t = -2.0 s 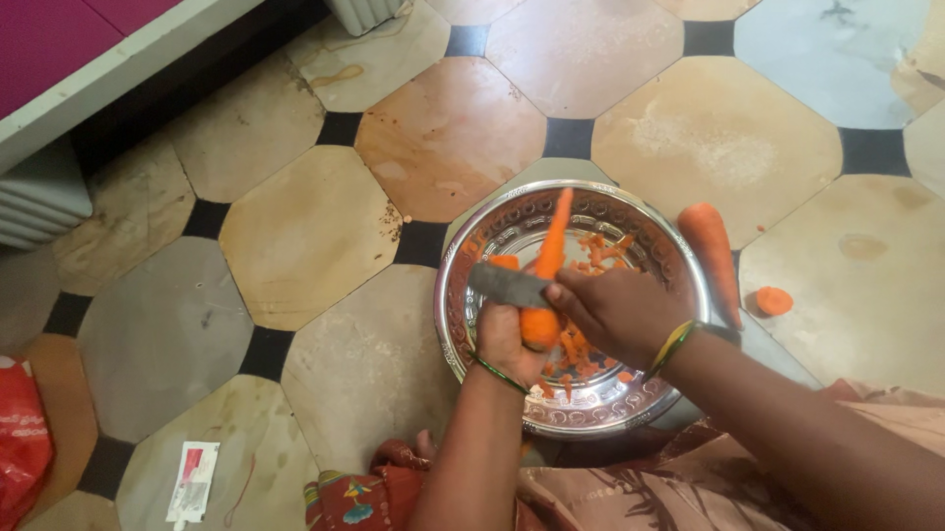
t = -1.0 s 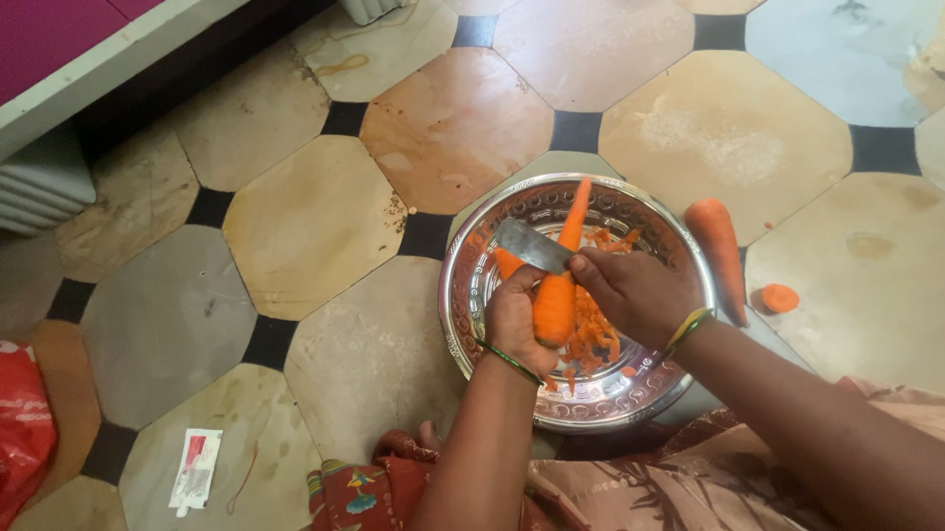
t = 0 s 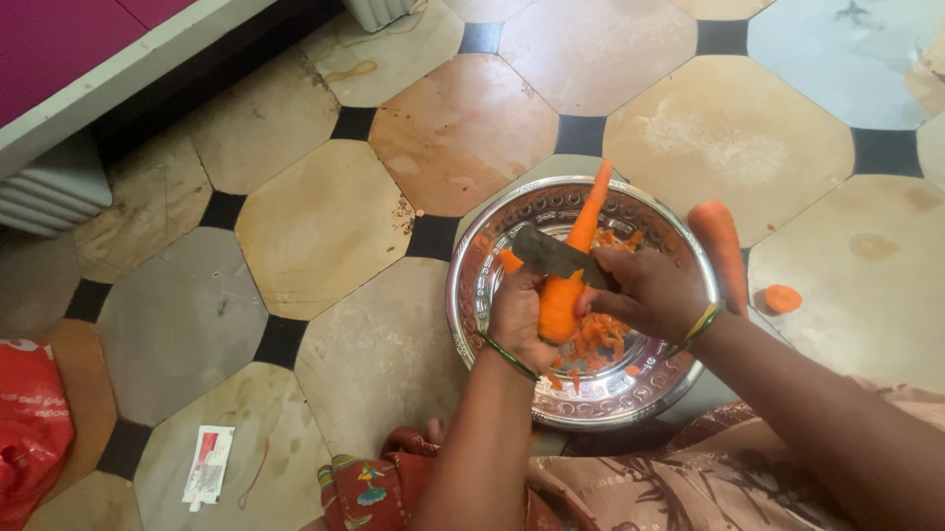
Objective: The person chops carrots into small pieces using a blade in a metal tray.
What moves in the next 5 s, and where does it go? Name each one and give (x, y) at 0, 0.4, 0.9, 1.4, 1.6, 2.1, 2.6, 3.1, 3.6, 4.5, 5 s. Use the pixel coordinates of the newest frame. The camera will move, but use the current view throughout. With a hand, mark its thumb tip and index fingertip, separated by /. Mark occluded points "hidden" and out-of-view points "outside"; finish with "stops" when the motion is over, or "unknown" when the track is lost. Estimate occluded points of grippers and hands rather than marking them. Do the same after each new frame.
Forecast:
peeled tapered carrot: (573, 261) (572, 248) (529, 245) (536, 261) (540, 265) (538, 266) (550, 258) (589, 264) (582, 262) (570, 257) (575, 258)
dark metal knife: (564, 260) (566, 252) (563, 215) (593, 227) (590, 208) (614, 222) (590, 202) (612, 177) (591, 187) (573, 227) (569, 218)
left hand: (557, 250)/(582, 245) (550, 243)/(563, 244) (511, 243)/(515, 224) (519, 258)/(535, 238) (524, 254)/(544, 240) (517, 262)/(542, 248) (525, 261)/(556, 247) (560, 265)/(590, 257) (560, 264)/(584, 257) (544, 252)/(575, 250) (554, 263)/(577, 235)
right hand: (578, 308)/(592, 285) (577, 293)/(602, 283) (568, 257)/(575, 267) (629, 247)/(630, 233) (623, 235)/(625, 235) (615, 257)/(659, 249) (626, 241)/(611, 224) (643, 202)/(657, 230) (626, 217)/(627, 243) (599, 255)/(618, 257) (611, 235)/(615, 248)

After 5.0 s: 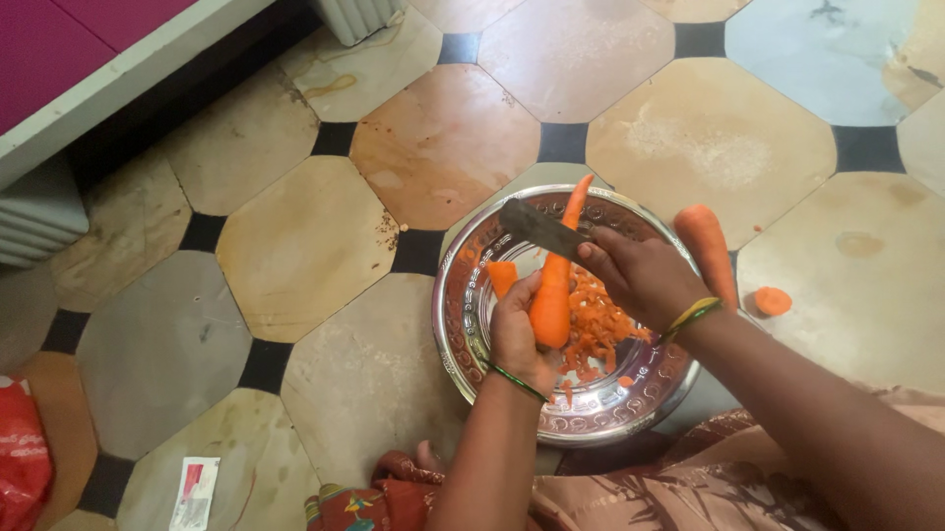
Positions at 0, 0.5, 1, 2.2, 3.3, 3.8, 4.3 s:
peeled tapered carrot: (557, 273) (557, 273) (546, 262) (557, 256) (567, 244) (546, 262) (506, 270)
dark metal knife: (549, 233) (531, 254) (521, 304) (542, 252) (543, 265) (529, 265) (546, 246)
left hand: (536, 278)/(559, 249) (528, 279)/(543, 268) (524, 272)/(544, 262) (526, 260)/(558, 261) (528, 258)/(557, 250) (530, 261)/(554, 260) (488, 267)/(507, 261)
right hand: (590, 249)/(596, 261) (571, 268)/(568, 275) (540, 340)/(563, 307) (540, 359)/(576, 285) (540, 356)/(568, 281) (546, 329)/(588, 309) (575, 287)/(601, 271)

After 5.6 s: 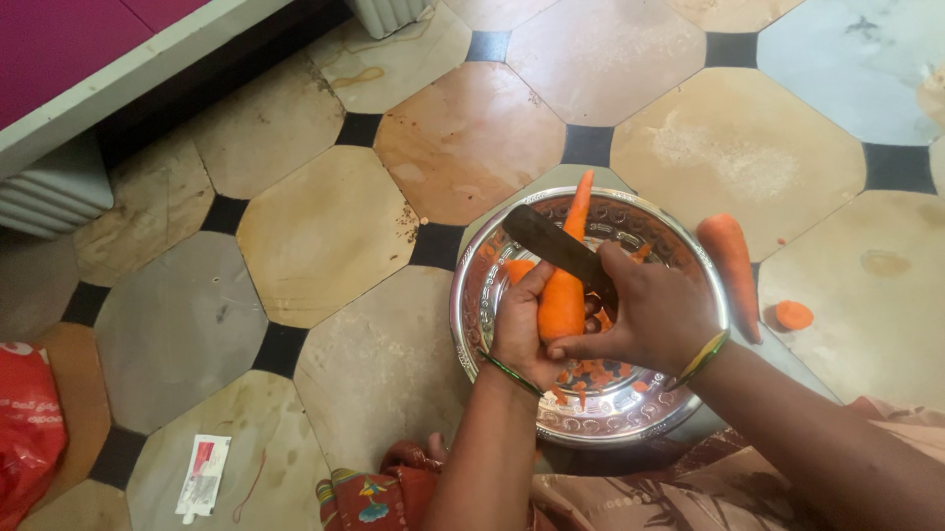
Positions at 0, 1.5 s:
peeled tapered carrot: (567, 265) (581, 294)
dark metal knife: (560, 248) (593, 241)
left hand: (546, 254)/(583, 258) (543, 276)/(574, 270)
right hand: (554, 354)/(604, 274) (611, 306)/(615, 241)

